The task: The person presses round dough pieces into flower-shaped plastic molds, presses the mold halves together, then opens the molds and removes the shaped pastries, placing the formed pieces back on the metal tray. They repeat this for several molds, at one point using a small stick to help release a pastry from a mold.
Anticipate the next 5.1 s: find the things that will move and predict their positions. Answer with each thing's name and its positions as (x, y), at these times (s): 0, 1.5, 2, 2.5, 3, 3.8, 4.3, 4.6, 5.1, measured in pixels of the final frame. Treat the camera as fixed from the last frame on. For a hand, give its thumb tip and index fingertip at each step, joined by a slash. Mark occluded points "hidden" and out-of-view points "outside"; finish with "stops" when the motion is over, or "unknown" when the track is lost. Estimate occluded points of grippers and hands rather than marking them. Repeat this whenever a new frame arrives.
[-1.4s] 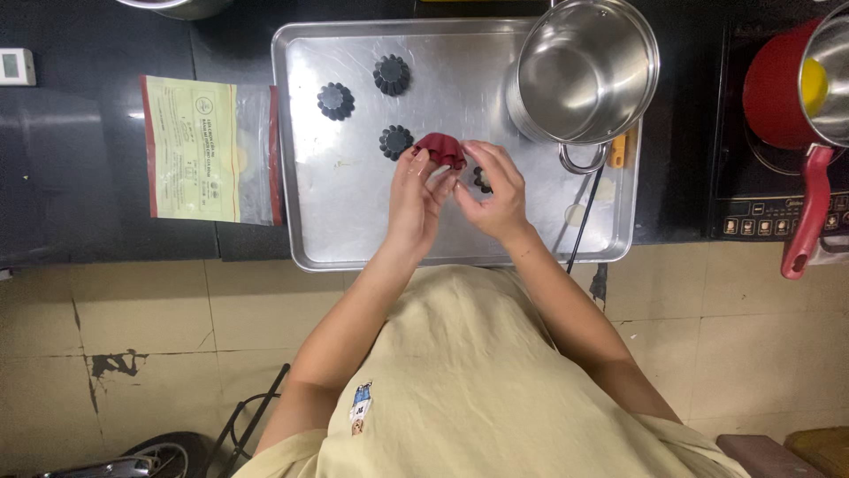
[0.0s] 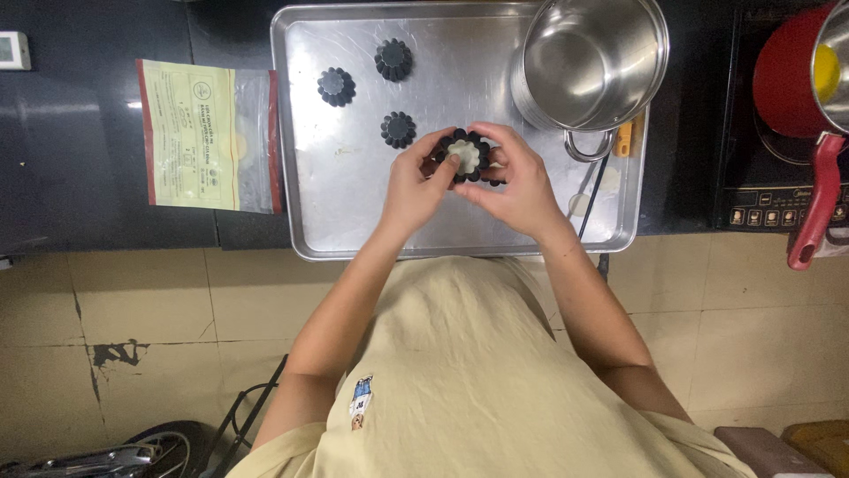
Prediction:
red and black fluted mold: (462, 157) (503, 308) (499, 306) (491, 274) (494, 254) (499, 258) (497, 254) (478, 194) (462, 201)
red and black fluted mold: (463, 157) (506, 311) (503, 308) (495, 260) (495, 245) (503, 252) (502, 249) (496, 186) (478, 204)
flower-shaped dough piece: (463, 158) hidden hidden hidden hidden (504, 245) (505, 242) (486, 191) hidden
left hand: (459, 157)/(458, 129) (473, 303)/(486, 300) (476, 309)/(481, 305) (476, 302)/(482, 245) (486, 277)/(487, 236) (504, 267)/(498, 239) (498, 263)/(496, 231) (485, 241)/(470, 142) (471, 234)/(476, 161)
right hand: (461, 186)/(473, 132) (506, 314)/(508, 294) (511, 310)/(508, 298) (526, 282)/(529, 267) (496, 262)/(515, 225) (513, 234)/(524, 231) (505, 240)/(520, 225) (483, 212)/(507, 207) (484, 239)/(475, 178)

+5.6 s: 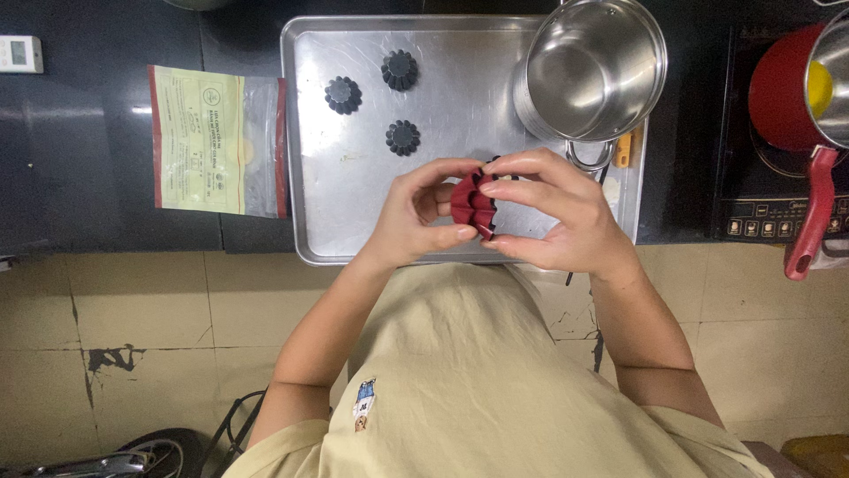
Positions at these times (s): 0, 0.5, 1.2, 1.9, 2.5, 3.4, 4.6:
red and black fluted mold: (463, 203) (447, 167) (455, 174) (365, 188) (401, 183) (363, 194) (364, 192)
red and black fluted mold: (483, 204) (515, 196) (477, 206) (491, 175) (481, 177) (496, 169) (491, 166)
flower-shaped dough piece: hidden hidden hidden hidden (482, 178) (499, 172) (496, 170)
left hand: (469, 232)/(478, 167) (411, 163)/(464, 140) (434, 169)/(462, 158) (349, 180)/(371, 185) (397, 180)/(407, 170) (359, 189)/(357, 183) (379, 206)/(379, 198)
right hand: (492, 241)/(487, 191) (513, 251)/(526, 186) (490, 256)/(475, 202) (499, 210)/(494, 170) (484, 209)/(489, 161) (500, 197)/(501, 156) (417, 220)/(417, 186)

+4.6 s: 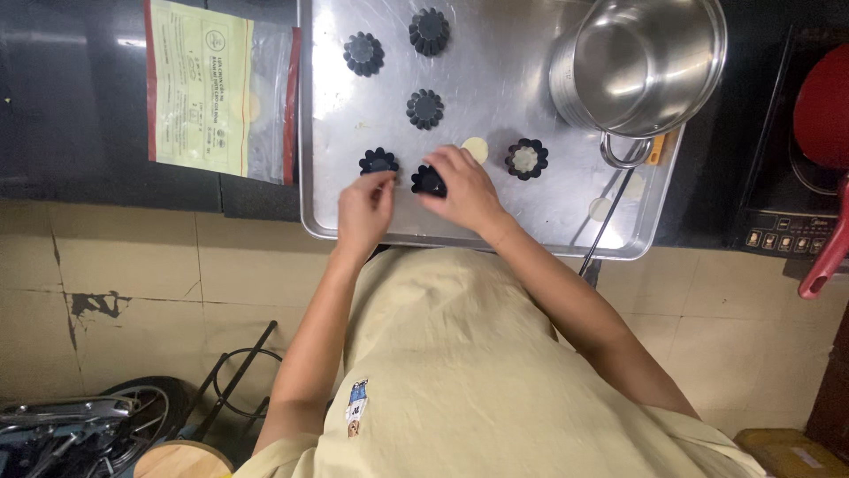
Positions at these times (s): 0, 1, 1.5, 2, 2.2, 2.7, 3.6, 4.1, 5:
red and black fluted mold: (428, 182) (461, 183) (466, 186) (445, 185) (464, 178) (479, 184) (471, 187) (460, 182) (482, 273)
red and black fluted mold: (428, 182) (501, 181) (556, 183) (567, 193) (539, 189) (562, 207) (574, 188) (591, 168) (618, 227)
flower-shaped dough piece: hidden (486, 180) (550, 186) (565, 196) (520, 190) (544, 212) (572, 181) (596, 151) (621, 245)
left hand: (389, 180)/(389, 171) (442, 188)/(467, 156) (445, 197)/(469, 155) (444, 169)/(461, 153) (428, 167)/(464, 134) (476, 222)/(468, 127) (444, 211)/(468, 139) (440, 212)/(450, 137) (484, 329)/(497, 221)
right hand: (427, 198)/(430, 162) (495, 212)/(509, 153) (599, 207)/(557, 152) (603, 223)/(571, 154) (535, 233)/(554, 162) (555, 257)/(577, 176) (591, 228)/(597, 152) (650, 178)/(577, 140) (672, 250)/(619, 198)

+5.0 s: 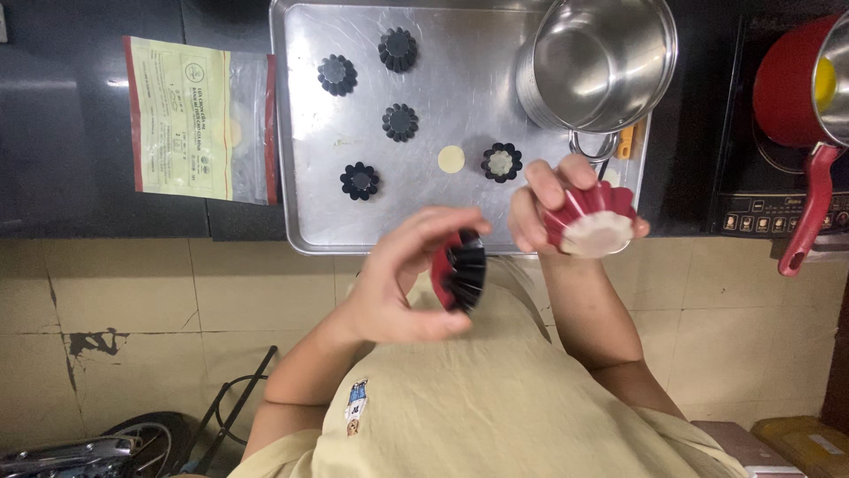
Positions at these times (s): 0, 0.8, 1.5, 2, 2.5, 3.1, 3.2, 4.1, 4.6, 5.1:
red and black fluted mold: (459, 271) (517, 332) (514, 332) (468, 227) (469, 232) (484, 229) (482, 227) (453, 209) stops
red and black fluted mold: (590, 218) (549, 231) (549, 232) (526, 226) (514, 229) (502, 226) (498, 224) (468, 210) stops
flower-shaped dough piece: (596, 235) (544, 249) (542, 249) (502, 230) (491, 232) hidden hidden hidden hidden hidden
left hand: (465, 326)/(470, 220) (509, 322)/(532, 282) (510, 324)/(536, 285) (488, 273)/(468, 173) (492, 278)/(473, 183) (484, 272)/(485, 198) (481, 265)/(479, 198) (462, 233)/(461, 172) stops
right hand: (646, 236)/(587, 189) (599, 267)/(548, 197) (599, 266)/(549, 195) (528, 282)/(539, 191) (512, 285)/(523, 195) (495, 278)/(504, 199) (489, 276)/(496, 197) (464, 252)/(463, 188) (463, 257)/(460, 192) (459, 249)/(460, 190)

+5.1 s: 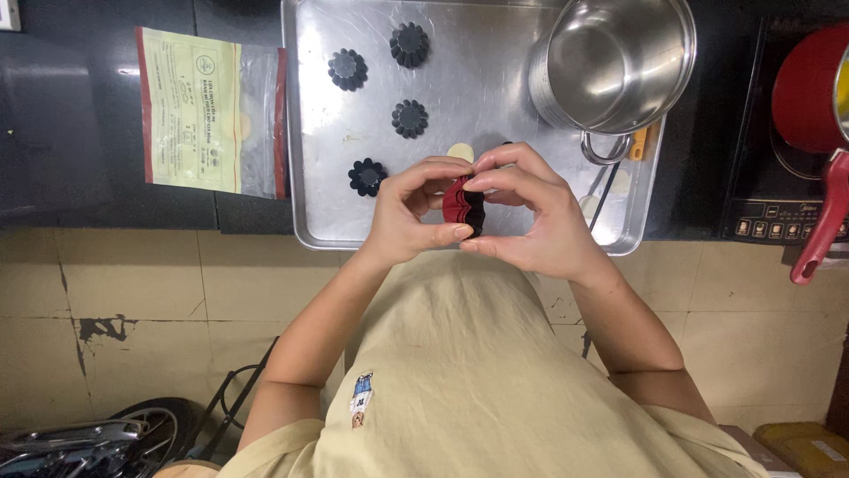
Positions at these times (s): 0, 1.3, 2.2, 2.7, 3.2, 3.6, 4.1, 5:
red and black fluted mold: (456, 206) (462, 201) (463, 195) (451, 196) (451, 195) (458, 179) (472, 184) (437, 214)
red and black fluted mold: (474, 207) (476, 202) (547, 177) (545, 178) (545, 174) (504, 180) (488, 187) (438, 215)
flower-shaped dough piece: hidden hidden (462, 194) (454, 193) (454, 191) (455, 177) hidden hidden
left hand: (468, 230)/(468, 170) (455, 208)/(459, 180) (427, 193)/(454, 159) (457, 188)/(459, 165) (455, 186)/(458, 165) (429, 167)/(454, 150) (461, 199)/(463, 156) (443, 209)/(442, 198)
right hand: (466, 249)/(468, 190) (471, 232)/(469, 178) (568, 199)/(548, 138) (562, 199)/(554, 137) (561, 195)/(552, 134) (496, 213)/(519, 146) (476, 219)/(500, 161) (440, 235)/(435, 188)

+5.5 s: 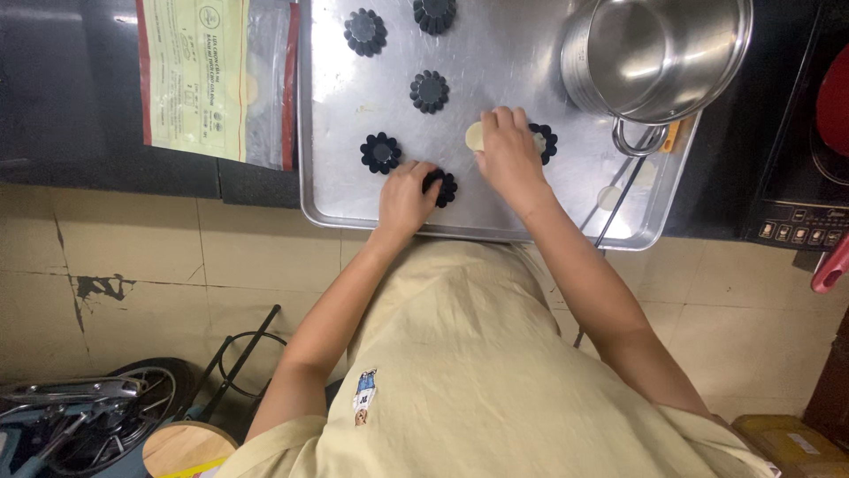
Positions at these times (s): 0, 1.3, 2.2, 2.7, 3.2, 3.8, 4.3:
red and black fluted mold: (439, 187) (416, 147) stops
flat round dough piece: (476, 135) (525, 156) (573, 202) (550, 182) (509, 174) stops
thin black-handled brush: (613, 212) (613, 212) outside hidden hidden (614, 204) (609, 201)
left hand: (437, 183)/(434, 170) (494, 159)/(491, 156) (497, 201)/(496, 194) (504, 177)/(502, 173) (474, 162)/(471, 167) (478, 165)/(478, 169) (481, 163)/(479, 167)
right hand: (482, 154)/(484, 121) (535, 170)/(535, 155) outside unknown

